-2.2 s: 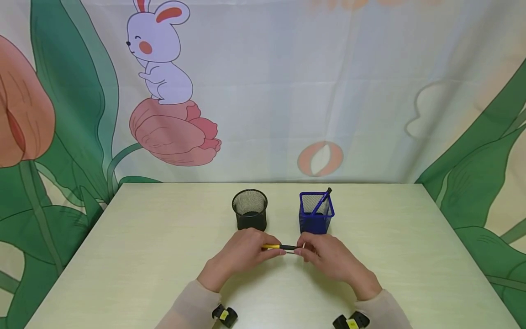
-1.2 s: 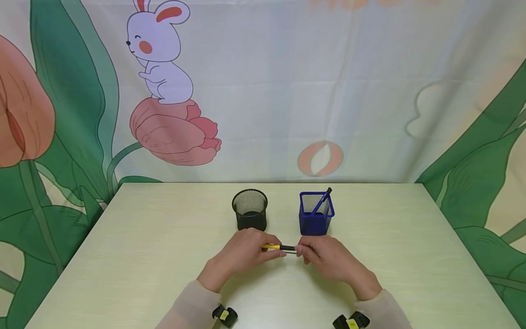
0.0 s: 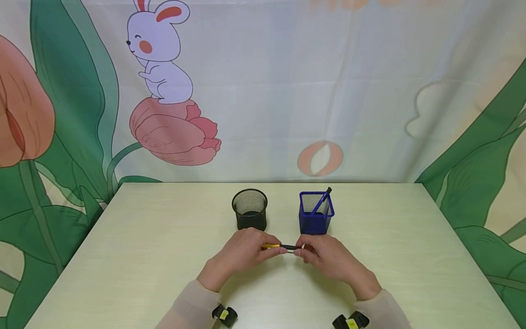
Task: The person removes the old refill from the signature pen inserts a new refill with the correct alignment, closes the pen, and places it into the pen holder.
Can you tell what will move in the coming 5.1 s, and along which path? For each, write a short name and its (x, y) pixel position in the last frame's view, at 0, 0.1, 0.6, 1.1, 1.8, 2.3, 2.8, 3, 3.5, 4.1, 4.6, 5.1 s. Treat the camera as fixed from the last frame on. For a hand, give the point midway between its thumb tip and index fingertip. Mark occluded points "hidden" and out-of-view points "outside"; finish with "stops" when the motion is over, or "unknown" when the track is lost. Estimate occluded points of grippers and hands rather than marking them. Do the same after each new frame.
yellow and black pen: (276, 246) (276, 246) (276, 246) (276, 245) (277, 244) (280, 242) (286, 240) stops
left hand: (275, 242) (275, 242) (275, 243) (275, 243) (275, 242) (273, 239) (271, 235) (270, 234) (267, 232) stops
right hand: (287, 244) (287, 244) (287, 244) (288, 244) (288, 242) (291, 241) (297, 238) (299, 237) (304, 234) (305, 234) (302, 234) (298, 233)

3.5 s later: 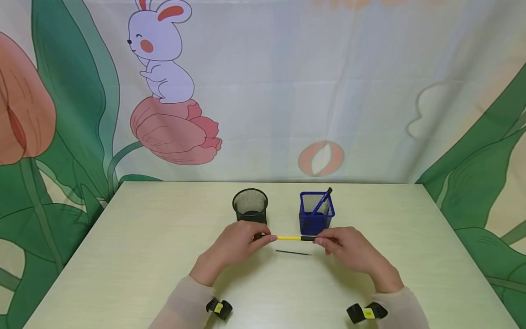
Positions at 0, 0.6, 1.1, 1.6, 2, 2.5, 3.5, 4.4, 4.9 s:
yellow and black pen: (292, 238) (292, 238) (289, 240) (289, 239) (289, 235) (290, 232) (292, 220) (299, 205) (305, 198)
left hand: (267, 232) (266, 231) (263, 234) (263, 232) (263, 229) (266, 226) (270, 215) (278, 198) (292, 191)
right hand: (305, 234) (305, 234) (302, 234) (298, 233) (296, 230) (295, 225) (295, 216) (295, 206) (298, 199)

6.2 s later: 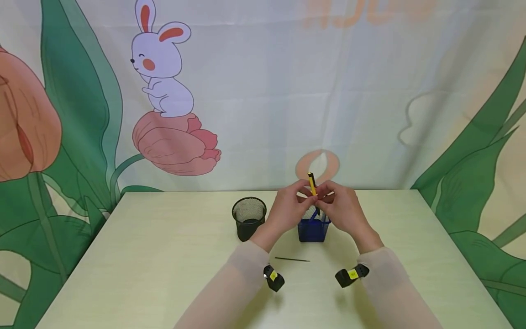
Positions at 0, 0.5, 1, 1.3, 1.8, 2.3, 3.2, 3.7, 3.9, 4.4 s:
yellow and black pen: (314, 193) (317, 197) (315, 201) (316, 202) (316, 204) (316, 207) (316, 209) (313, 209) (309, 215) (309, 215)
left hand: (305, 189) (306, 194) (306, 197) (305, 197) (304, 199) (304, 202) (305, 203) (306, 201) (305, 201) (301, 202)
right hand: (303, 195) (305, 199) (305, 202) stops

